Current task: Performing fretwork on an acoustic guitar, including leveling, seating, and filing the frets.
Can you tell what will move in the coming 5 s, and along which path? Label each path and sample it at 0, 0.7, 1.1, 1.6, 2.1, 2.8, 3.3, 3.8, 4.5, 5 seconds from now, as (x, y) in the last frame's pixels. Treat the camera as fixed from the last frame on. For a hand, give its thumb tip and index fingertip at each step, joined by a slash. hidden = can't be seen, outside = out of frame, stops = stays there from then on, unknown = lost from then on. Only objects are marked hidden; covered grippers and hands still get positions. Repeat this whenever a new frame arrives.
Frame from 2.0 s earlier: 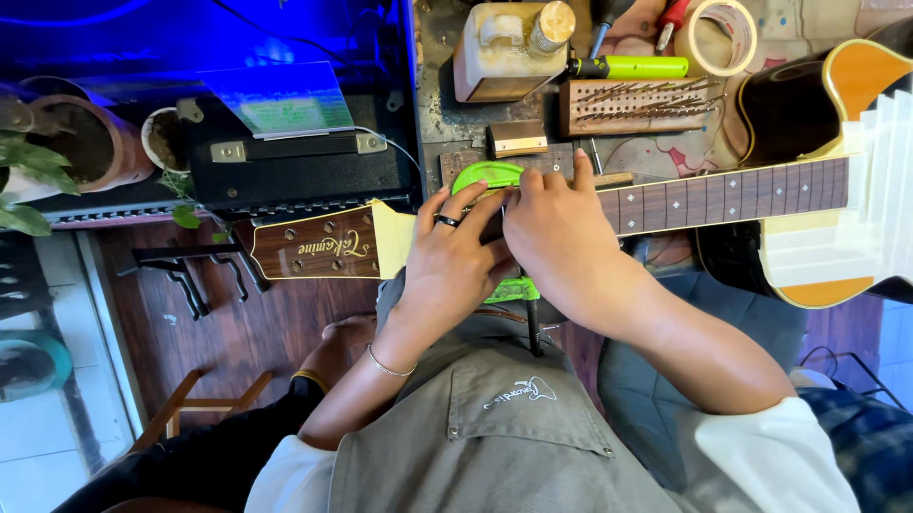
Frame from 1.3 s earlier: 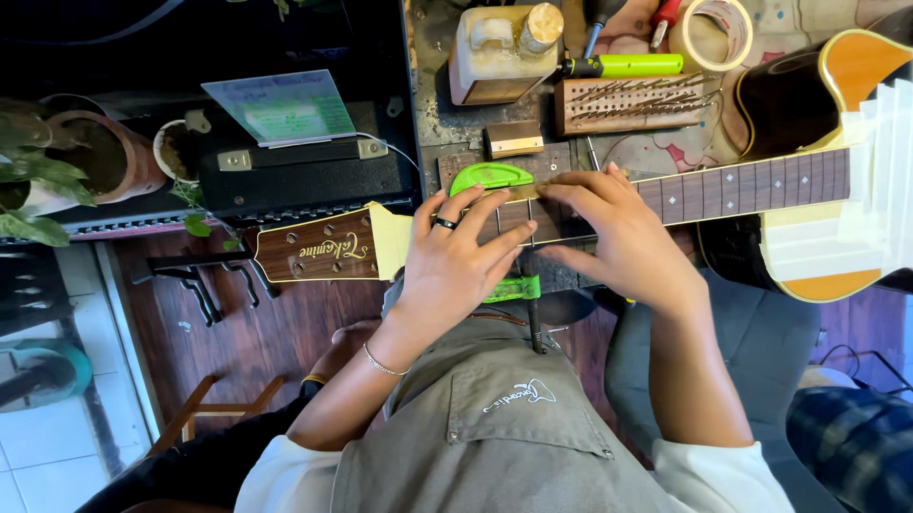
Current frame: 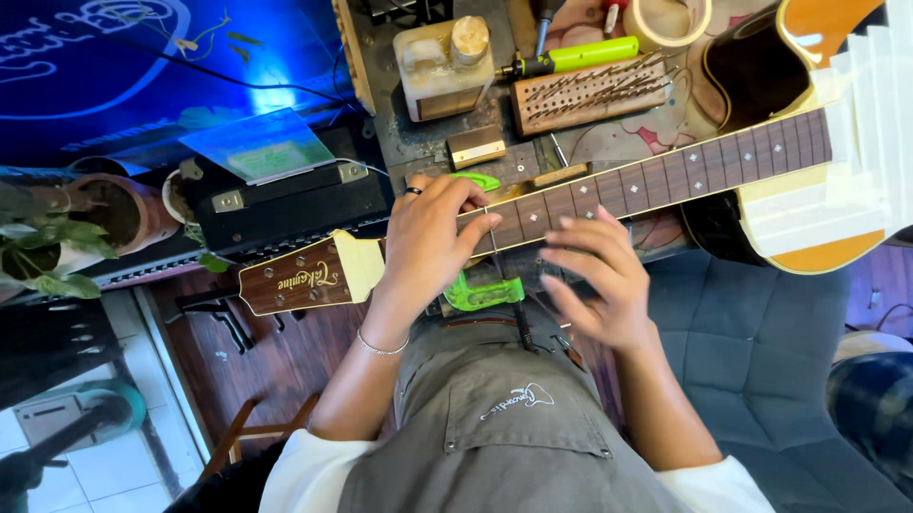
small sledge hammer with black and yellow handle: hidden (627, 265) (537, 306) (514, 274) (531, 282) (534, 296) (496, 231) (506, 224) (513, 272) (528, 284)
left hand: (495, 221)/(483, 207) (490, 218)/(478, 205) (496, 216)/(478, 208) (497, 214)/(478, 210) (493, 211)/(475, 209) (491, 210)/(477, 211) (452, 263)/(472, 246) (452, 257)/(475, 240) (463, 267)/(458, 207) (479, 260)/(466, 202)
right hand: (541, 279)/(541, 255) (619, 281)/(641, 255) (517, 351)/(545, 302) (506, 332)/(545, 271) (517, 339)/(565, 287) (521, 349)/(569, 305) (492, 280)/(519, 211) (500, 282)/(535, 205) (507, 329)/(541, 269) (521, 340)/(570, 288)

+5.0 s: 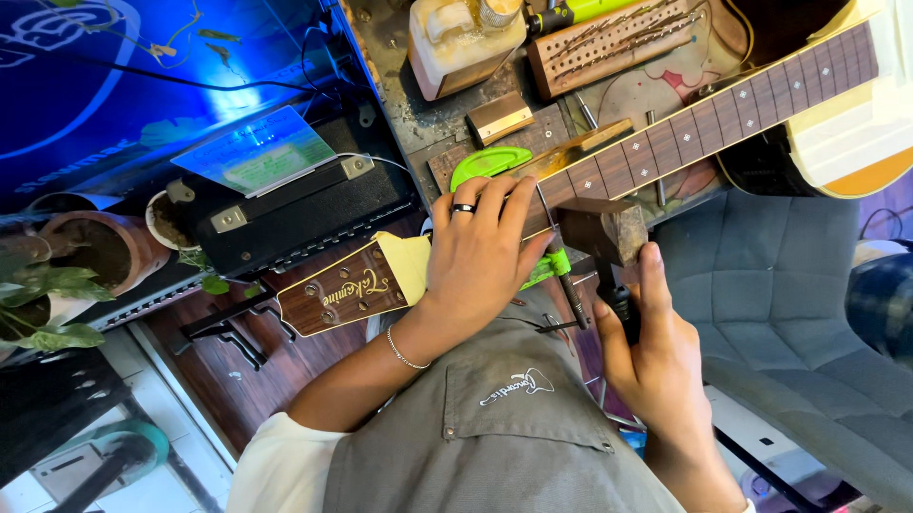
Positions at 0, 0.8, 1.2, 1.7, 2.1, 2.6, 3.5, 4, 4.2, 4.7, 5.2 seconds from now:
small sledge hammer with black and yellow handle: (605, 254) (612, 284) (582, 288) (576, 277) (613, 263) (593, 262) (590, 242) (567, 208) (596, 222) (588, 254) (649, 271)
left hand: (548, 237)/(530, 177) (546, 207)/(526, 185) (547, 201)/(527, 185) (544, 193)/(525, 182) (534, 202)/(525, 186) (546, 193)/(529, 186) (531, 177)/(518, 193) (491, 182)/(508, 161) (518, 175)/(517, 179) (541, 203)/(532, 187) (536, 188)/(529, 189)
right hand: (603, 313)/(657, 251) (563, 295)/(579, 288) (560, 287)/(560, 291) (555, 284)/(559, 287) (578, 298)/(643, 262) (596, 313)/(639, 249) (589, 301)/(636, 215) (578, 275)/(591, 173) (598, 285)/(641, 194) (588, 308)/(615, 241) (636, 317)/(716, 258)

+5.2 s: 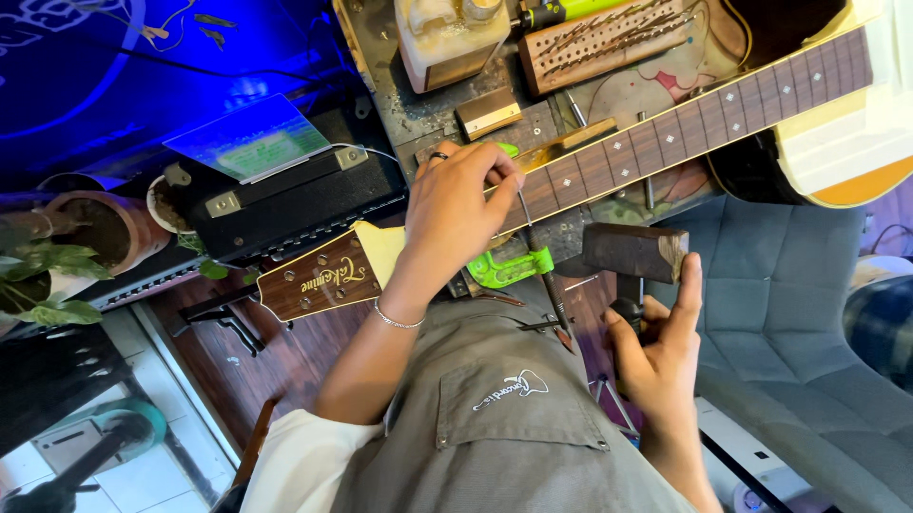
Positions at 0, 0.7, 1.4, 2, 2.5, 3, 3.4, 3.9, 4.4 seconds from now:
small sledge hammer with black and yellow handle: (632, 271) (665, 267) (648, 259) (713, 240) (697, 236) (670, 228) (682, 225) (685, 219) (679, 224)
rectangular metal block: (488, 113) (488, 113) (505, 112) (509, 219) (487, 265) (499, 259) (506, 210) stops
left hand: (518, 181)/(511, 181) (509, 119)/(493, 100) (516, 132)/(482, 144) (564, 293)/(521, 165) (564, 341)/(481, 222) (569, 303)/(466, 208) (559, 251)/(507, 162) (562, 251)/(518, 163) (569, 258)/(517, 163)
right hand: (617, 316)/(699, 260) (655, 306)/(712, 245) (645, 287)/(695, 213) (685, 287)/(802, 190) (673, 285)/(780, 178) (656, 275)/(736, 173) (667, 259)/(756, 167) (670, 255)/(760, 166) (665, 263)/(749, 173)

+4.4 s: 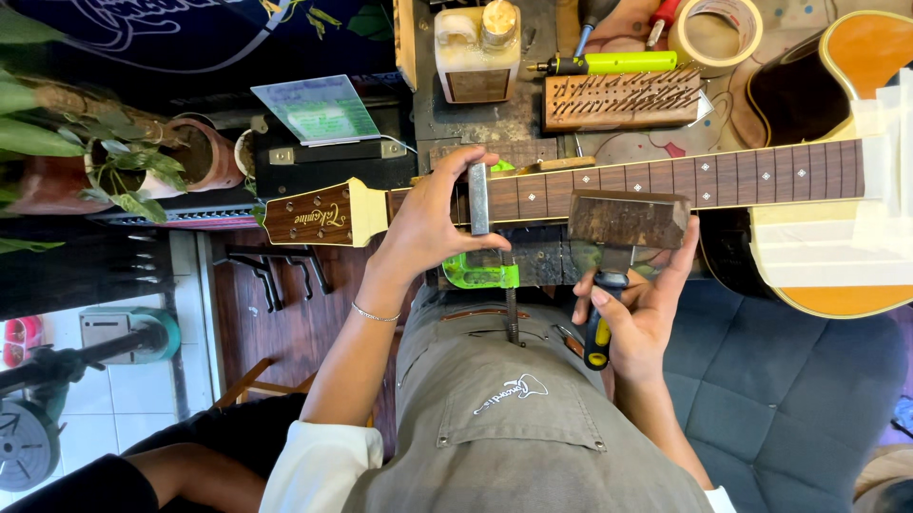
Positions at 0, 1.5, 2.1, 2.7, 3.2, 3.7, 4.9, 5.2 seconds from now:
small sledge hammer with black and yellow handle: (619, 254) (521, 196) (512, 214) (517, 204) (510, 212) (614, 304) (618, 254) (610, 235)
rectangular metal block: (478, 198) (502, 194) (509, 202) (504, 197) (501, 199) (412, 162) (452, 170) (444, 152)
left hand: (509, 251)/(483, 152) (521, 241)/(495, 160) (510, 249)/(494, 160) (512, 233)/(490, 157) (508, 245)/(496, 160) (456, 183)/(429, 133) (476, 176)/(481, 157) (463, 147)/(467, 145)
right hand: (599, 288)/(691, 222) (528, 282)/(539, 206) (501, 298)/(531, 238) (505, 291)/(536, 226) (497, 295)/(519, 235) (584, 363)/(639, 311) (611, 262)/(638, 226) (636, 275)/(639, 249)

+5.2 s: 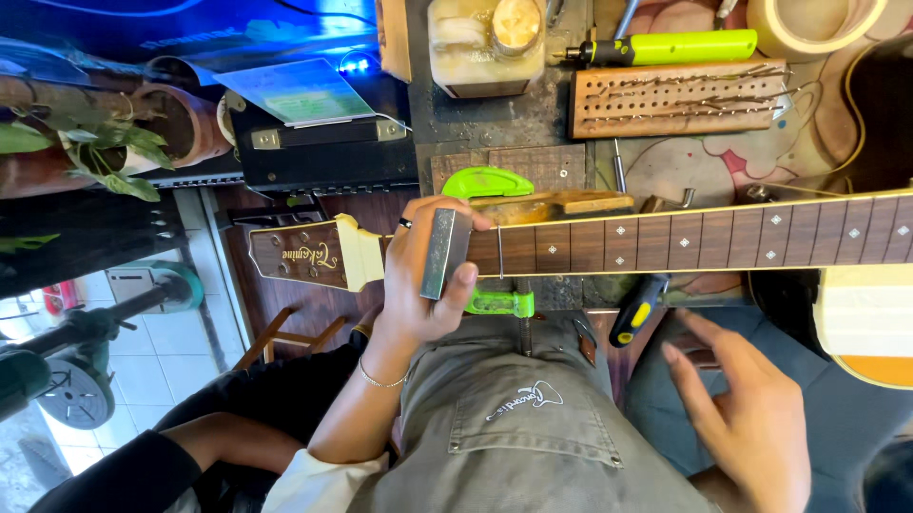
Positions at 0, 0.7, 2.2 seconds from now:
rectangular metal block: (445, 254) (372, 228) (300, 245)
left hand: (468, 266)/(475, 225) (368, 235)/(417, 200) (299, 258)/(345, 233)
right hand: (673, 359)/(678, 318) (497, 265)/(499, 211) (477, 281)/(485, 221)

